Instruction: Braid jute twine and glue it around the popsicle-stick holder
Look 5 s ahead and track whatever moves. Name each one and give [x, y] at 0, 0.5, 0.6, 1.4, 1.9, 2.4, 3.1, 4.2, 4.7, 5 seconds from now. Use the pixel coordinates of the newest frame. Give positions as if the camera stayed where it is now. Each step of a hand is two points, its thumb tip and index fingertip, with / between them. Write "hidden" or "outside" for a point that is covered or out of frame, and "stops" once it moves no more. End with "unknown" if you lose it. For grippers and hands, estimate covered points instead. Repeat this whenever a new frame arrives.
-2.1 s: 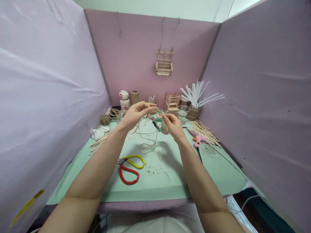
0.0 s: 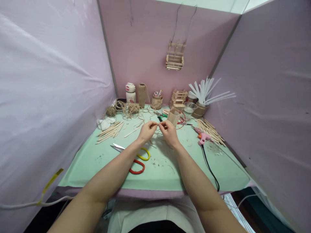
jute twine strands being braided: [158, 131] [159, 132] [159, 132] [159, 133] [159, 133] [158, 132] [160, 134] [162, 136] stops
left hand: [157, 126]/[159, 126] [158, 126]/[159, 128] [158, 127]/[159, 128] [158, 126]/[158, 128] [160, 126]/[160, 127] [159, 126]/[158, 126] [160, 129]/[159, 133] [164, 127]/[163, 132] [165, 132]/[167, 134] [164, 129]/[164, 131]

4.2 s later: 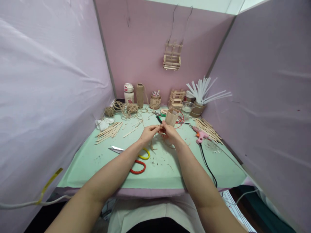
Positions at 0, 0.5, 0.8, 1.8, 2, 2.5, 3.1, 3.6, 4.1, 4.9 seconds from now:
left hand: [162, 126]/[162, 132] [164, 131]/[165, 133] [162, 128]/[162, 130] [158, 126]/[159, 127] [159, 126]/[160, 126] [157, 126]/[159, 128] [157, 127]/[160, 128] [156, 126]/[157, 127] stops

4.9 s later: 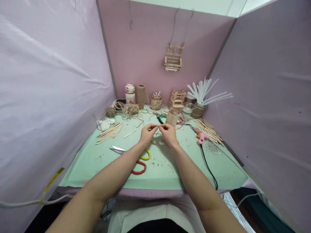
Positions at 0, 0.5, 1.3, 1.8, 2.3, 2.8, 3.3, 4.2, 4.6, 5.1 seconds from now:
left hand: [158, 127]/[158, 127] [159, 126]/[158, 127] [162, 131]/[162, 133] [160, 127]/[160, 129] [161, 129]/[162, 128] [165, 131]/[165, 132] [161, 126]/[159, 128] [161, 128]/[161, 129] [157, 128]/[159, 129] [156, 128]/[158, 130]
right hand: [159, 126]/[158, 127] [159, 125]/[158, 126] [165, 122]/[165, 125] [163, 121]/[163, 126] [160, 124]/[159, 126] [165, 121]/[165, 127] [162, 126]/[160, 123] [160, 124]/[161, 126] [159, 125]/[158, 127] [158, 126]/[158, 127]

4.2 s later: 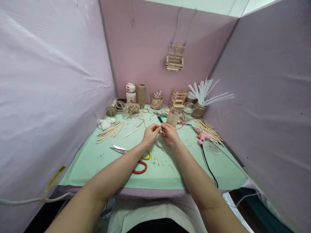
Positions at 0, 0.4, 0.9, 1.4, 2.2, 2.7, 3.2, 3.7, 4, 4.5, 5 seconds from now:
left hand: [162, 127]/[162, 129] [158, 127]/[160, 129] [157, 127]/[159, 129] [158, 127]/[158, 128] [159, 126]/[159, 126] [158, 126]/[158, 128] [162, 129]/[161, 132] [165, 133]/[163, 136] [163, 130]/[164, 130] [162, 129]/[164, 129] [165, 132]/[166, 132]
right hand: [161, 124]/[162, 125] [160, 124]/[159, 127] [159, 125]/[159, 127] [159, 126]/[158, 129] [160, 126]/[159, 127] [159, 127]/[159, 128] [161, 126]/[161, 128] [167, 124]/[166, 126] [167, 121]/[166, 125] [164, 121]/[161, 127] [163, 123]/[164, 126]

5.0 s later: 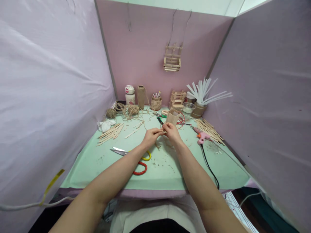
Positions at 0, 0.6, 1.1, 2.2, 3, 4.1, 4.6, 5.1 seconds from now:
left hand: [164, 132]/[165, 133] [159, 127]/[160, 129] [158, 127]/[160, 128] [159, 128]/[160, 128] [159, 128]/[159, 128] [157, 126]/[157, 127] [159, 126]/[158, 130] [163, 132]/[162, 135]

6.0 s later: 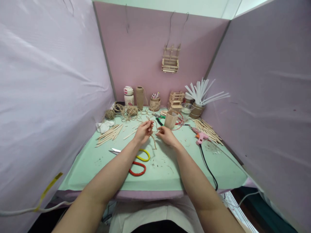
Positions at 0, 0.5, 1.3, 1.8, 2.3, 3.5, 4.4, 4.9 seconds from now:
jute twine strands being braided: [155, 135] [165, 137] [162, 135] [161, 135] [162, 136] [162, 137] [160, 137] [160, 136]
left hand: [152, 120]/[153, 122] [123, 111]/[125, 112] [158, 129]/[160, 128] [160, 128]/[161, 130] [160, 129]/[160, 129] [158, 129]/[160, 130] [159, 130]/[162, 131] [157, 129]/[159, 131]

